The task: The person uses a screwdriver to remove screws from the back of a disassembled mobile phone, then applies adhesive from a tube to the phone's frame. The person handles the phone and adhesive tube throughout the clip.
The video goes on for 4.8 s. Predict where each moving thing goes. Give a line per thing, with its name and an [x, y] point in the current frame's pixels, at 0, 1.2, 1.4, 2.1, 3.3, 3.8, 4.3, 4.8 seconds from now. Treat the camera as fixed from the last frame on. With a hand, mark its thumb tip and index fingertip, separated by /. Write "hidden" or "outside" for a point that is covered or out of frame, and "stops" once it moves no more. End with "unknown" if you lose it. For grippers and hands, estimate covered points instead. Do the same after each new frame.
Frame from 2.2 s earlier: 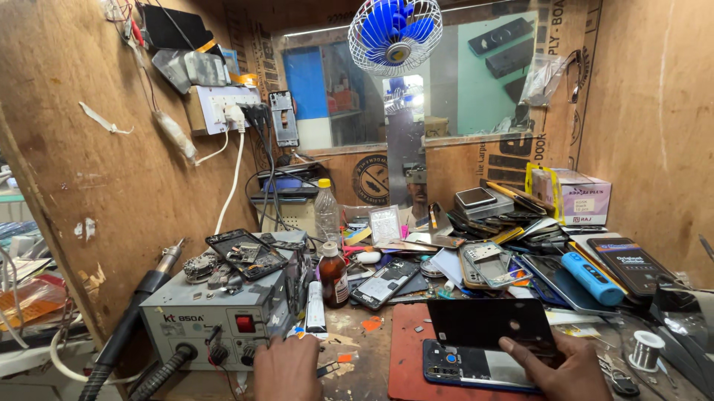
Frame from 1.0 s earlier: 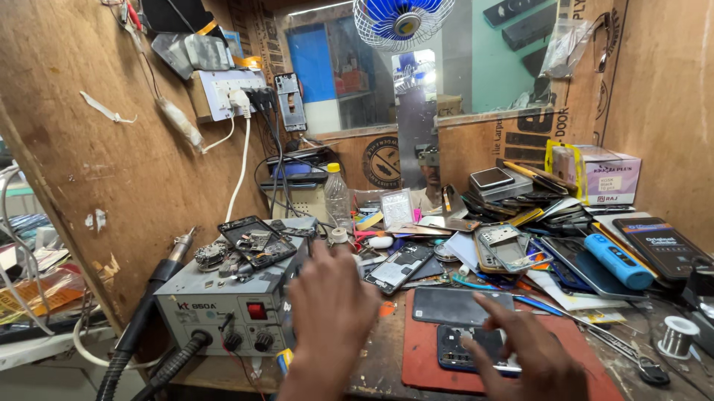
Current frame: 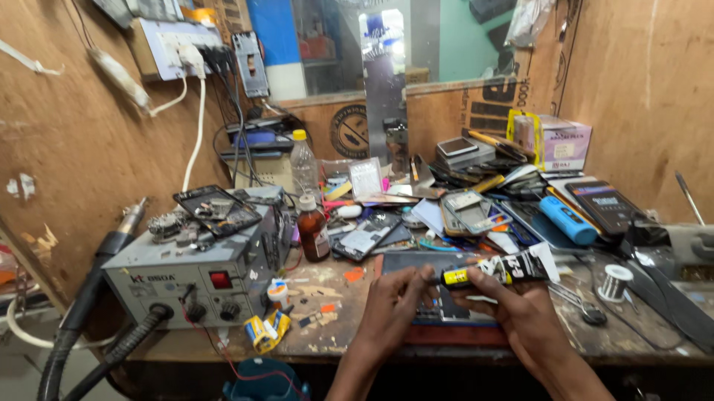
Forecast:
blue phone with exposed back: [457, 307] [457, 307] [455, 305] [459, 292] [453, 298] [453, 296] [460, 297] [465, 295]
black and yellow adhesive tube: [499, 270] [538, 266] [538, 266] [541, 274] [478, 251] [489, 251] [513, 247] [537, 253]
left hand: [436, 276]/[437, 284] [409, 293]/[391, 272] [443, 321]/[406, 284] [439, 315]/[418, 259] [426, 300]/[421, 273] stops
right hand: [478, 275]/[474, 260] [533, 259]/[509, 251] [535, 259]/[508, 249] [530, 269]/[509, 251] [443, 266]/[447, 258] [449, 264]/[454, 257] [471, 261]/[480, 250] [496, 268]/[505, 255]

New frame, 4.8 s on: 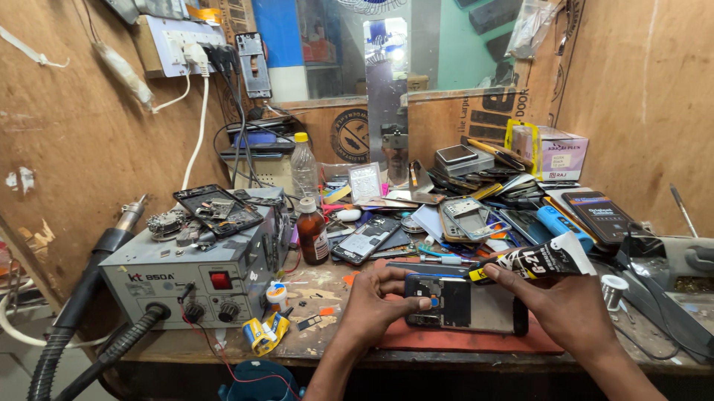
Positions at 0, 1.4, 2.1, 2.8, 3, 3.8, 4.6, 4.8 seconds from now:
black and yellow adhesive tube: [535, 263] [614, 276] [617, 305] [612, 324] [602, 325] [584, 322] [557, 320] [542, 318]
right hand: [495, 277]/[503, 265] [565, 281]/[574, 279] [572, 314]/[574, 304] [567, 331]/[576, 325] [559, 331]/[568, 327] [541, 329]/[552, 334] [512, 327]/[519, 320] [502, 329]/[511, 316]

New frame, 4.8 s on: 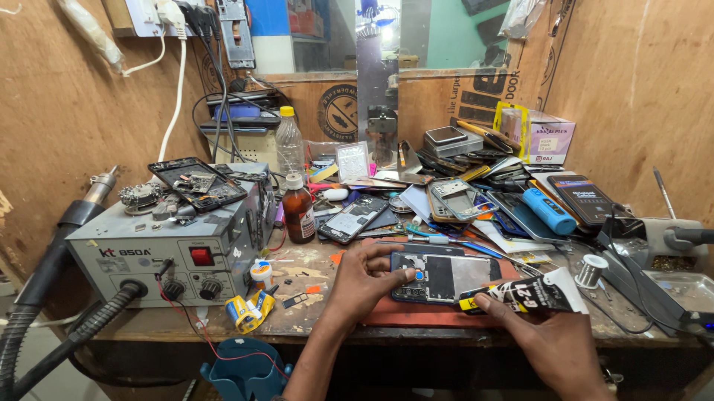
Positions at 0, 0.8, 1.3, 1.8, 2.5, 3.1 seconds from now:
black and yellow adhesive tube: [523, 295] [495, 291] [476, 288] [464, 285] [457, 281] [459, 275]
left hand: [412, 277]/[405, 248] [408, 272]/[401, 248] [401, 263]/[400, 250] [391, 250]/[401, 248] stops
right hand: [485, 305]/[493, 293] [456, 300]/[465, 287] [436, 298]/[450, 278] [423, 297]/[433, 275] [417, 292]/[430, 270] [419, 283]/[433, 255]

